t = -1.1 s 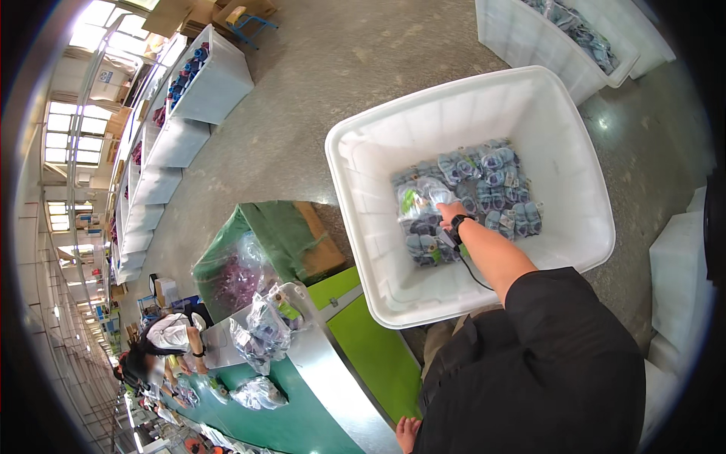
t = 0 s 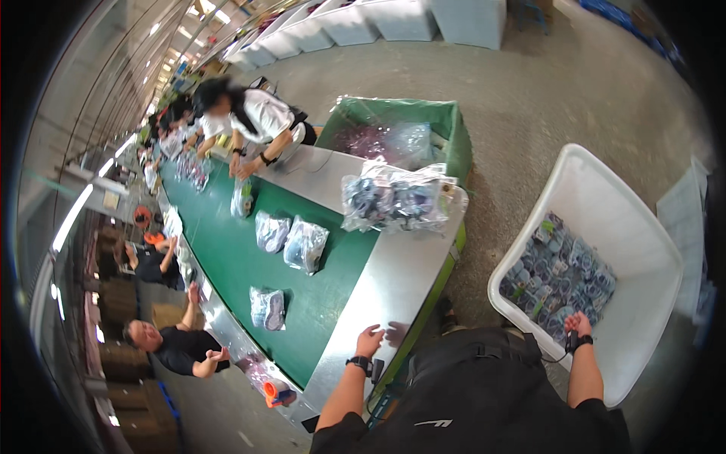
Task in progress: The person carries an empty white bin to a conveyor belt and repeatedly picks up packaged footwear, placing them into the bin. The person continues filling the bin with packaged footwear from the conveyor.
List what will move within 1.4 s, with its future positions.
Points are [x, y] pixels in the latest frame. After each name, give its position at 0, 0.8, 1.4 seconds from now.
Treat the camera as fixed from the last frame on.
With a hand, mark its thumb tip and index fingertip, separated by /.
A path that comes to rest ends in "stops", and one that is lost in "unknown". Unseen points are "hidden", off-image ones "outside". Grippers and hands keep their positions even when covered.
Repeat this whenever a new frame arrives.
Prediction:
bagged gray-purple shoes: [268, 308] [267, 306] [271, 327]
left hand: [384, 332]/[380, 326] [292, 317]/[277, 316] [303, 336]/[303, 332]
right hand: [580, 310]/[575, 315] [571, 290]/[569, 294] [532, 291]/[532, 293]

